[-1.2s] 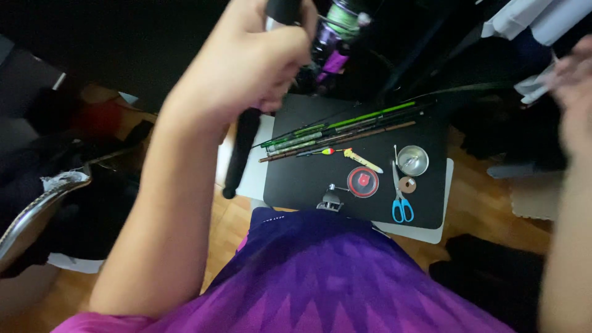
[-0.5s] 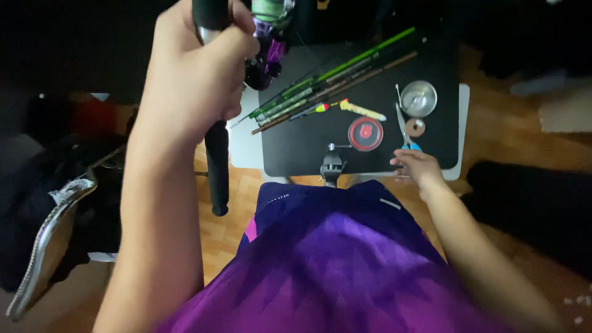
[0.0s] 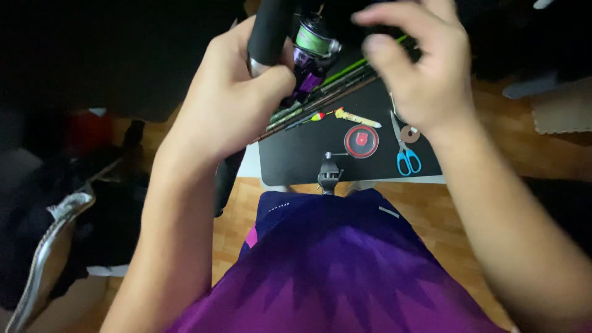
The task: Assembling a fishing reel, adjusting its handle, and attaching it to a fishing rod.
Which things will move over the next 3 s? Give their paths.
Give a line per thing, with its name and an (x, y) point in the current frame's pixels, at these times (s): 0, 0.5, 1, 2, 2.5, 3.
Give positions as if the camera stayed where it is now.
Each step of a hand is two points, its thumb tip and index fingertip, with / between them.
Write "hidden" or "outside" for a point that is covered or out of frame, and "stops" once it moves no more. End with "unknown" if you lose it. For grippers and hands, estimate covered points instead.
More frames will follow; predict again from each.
black fishing rod with purple spinning reel: (278, 56) (270, 48) (256, 32) (140, 73) (174, 89) (185, 85)
thin green fishing line: hidden hidden hidden (319, 61) (296, 97) (309, 108)
left hand: (286, 79)/(288, 63) (291, 66)/(289, 52) (279, 46)/(284, 43) (170, 79)/(159, 86) (190, 99)/(186, 94) (198, 94)/(195, 87)
right hand: (378, 49)/(371, 29) (349, 55)/(333, 27) (348, 49)/(333, 33) (396, 90)/(410, 111) (426, 143)/(428, 160) (414, 165)/(415, 179)

